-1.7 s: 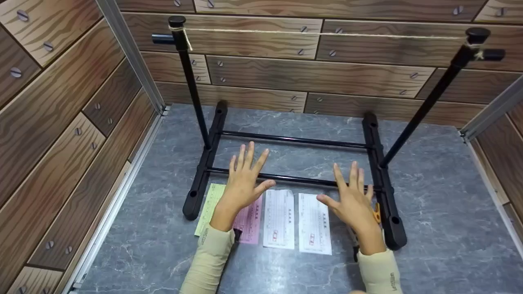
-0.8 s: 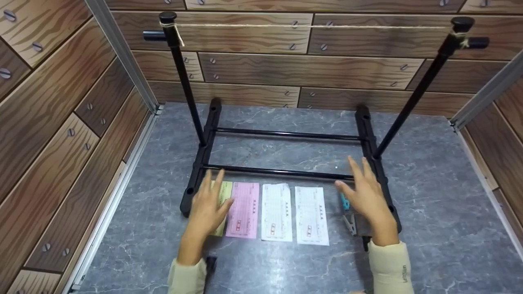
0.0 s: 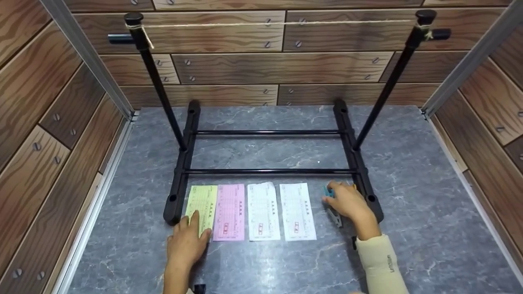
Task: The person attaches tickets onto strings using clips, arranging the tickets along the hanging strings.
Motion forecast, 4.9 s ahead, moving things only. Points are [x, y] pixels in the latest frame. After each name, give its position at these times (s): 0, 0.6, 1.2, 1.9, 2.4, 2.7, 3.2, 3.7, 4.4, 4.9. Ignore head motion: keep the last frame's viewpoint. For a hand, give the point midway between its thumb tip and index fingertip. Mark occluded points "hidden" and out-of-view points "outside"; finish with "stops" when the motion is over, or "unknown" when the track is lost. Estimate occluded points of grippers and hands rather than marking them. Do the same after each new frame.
yellow-green paper ticket: [202, 209] [203, 211] [190, 211] [183, 182] [180, 162] [182, 150] [182, 125] [185, 100] [178, 84] [176, 76]
blue clip: [329, 193] [327, 186] [325, 179] [328, 166] [327, 159] [326, 156] [324, 154] [314, 139] [290, 108] [266, 70]
left hand: [211, 221] [202, 223] [197, 220] [195, 192] [195, 170] [196, 156] [196, 136] [199, 115] [194, 100] [195, 92]
right hand: [330, 194] [332, 195] [329, 179] [333, 169] [331, 161] [329, 159] [325, 156] [318, 141] [294, 114] [270, 78]

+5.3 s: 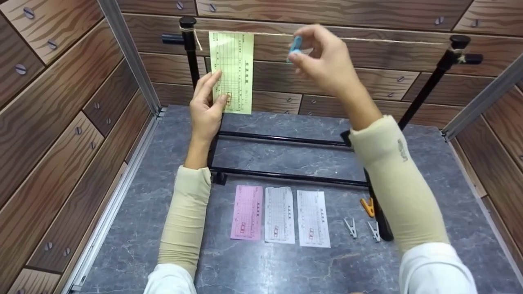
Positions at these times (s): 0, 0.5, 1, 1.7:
blue clip: [295, 47] [274, 26] [250, 22] [234, 28]
right hand: [298, 56] [279, 29] [258, 18] [240, 17]

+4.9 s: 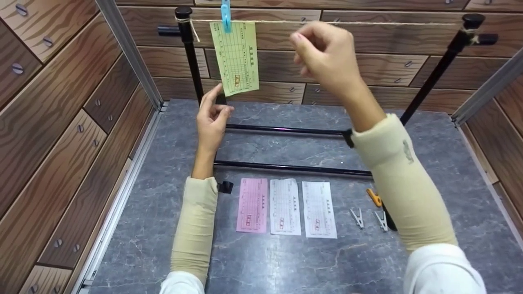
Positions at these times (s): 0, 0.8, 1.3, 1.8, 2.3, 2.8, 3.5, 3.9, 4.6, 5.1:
gray clip: [358, 217] [358, 217] [358, 217] [358, 217] [358, 217] [358, 217] hidden hidden [357, 195] [360, 194]
left hand: [234, 102] [240, 126] [247, 145] [247, 158] [248, 168] [250, 175] [250, 178] [251, 178] [250, 190] [248, 193]
right hand: [299, 49] [331, 109] [344, 134] [355, 152] [361, 168] [362, 183] [352, 203] [355, 207] [355, 195] [358, 194]

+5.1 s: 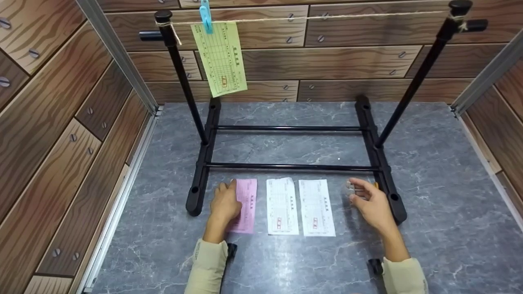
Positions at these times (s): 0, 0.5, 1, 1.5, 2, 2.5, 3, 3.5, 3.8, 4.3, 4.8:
pink paper ticket: [244, 206] [242, 204] [238, 197] [245, 189] [248, 187] [248, 173] [253, 161] [256, 156] [258, 146] [260, 136] [260, 125]
gray clip: [355, 190] [355, 189] [353, 188] [353, 188] [357, 186] [356, 185] [353, 186] [354, 183] [353, 182] stops
left hand: [245, 194] [243, 192] [233, 184] [247, 185] [252, 178] [252, 169] [252, 158] [254, 149] [255, 143] [253, 134] [252, 124]
right hand: [354, 190] [354, 189] [353, 188] [356, 186] [359, 181] [358, 181] [358, 179] [358, 178] [358, 177] stops

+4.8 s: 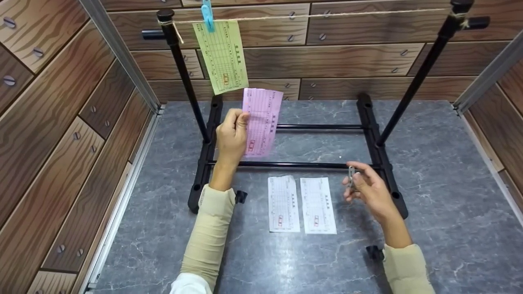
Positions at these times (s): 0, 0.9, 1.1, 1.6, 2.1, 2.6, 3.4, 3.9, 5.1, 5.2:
pink paper ticket: [261, 123] [271, 97] [272, 94] [272, 76] [273, 61] stops
gray clip: [351, 178] [351, 175] [352, 175] [353, 174] [354, 172] [355, 166] [361, 122] [347, 100] [308, 18] [305, 11]
left hand: [254, 122] [264, 96] [265, 90] [264, 72] [264, 58] [263, 52] stops
right hand: [356, 173] [357, 169] [357, 169] [356, 168] [356, 167] [360, 160] [366, 123] [353, 102] [312, 27] [307, 21]

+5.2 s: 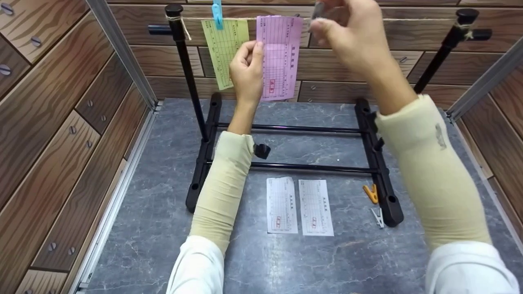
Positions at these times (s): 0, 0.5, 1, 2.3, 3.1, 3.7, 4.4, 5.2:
gray clip: [317, 14] [284, 11] [281, 12] [277, 19] [278, 13] stops
left hand: [270, 53] [271, 54] [271, 52] [271, 54] [268, 76] [268, 102] [260, 130] [267, 165]
right hand: [319, 24] [295, 5] [291, 2] [283, 17] [323, 12] [354, 44] [367, 105] [378, 163]

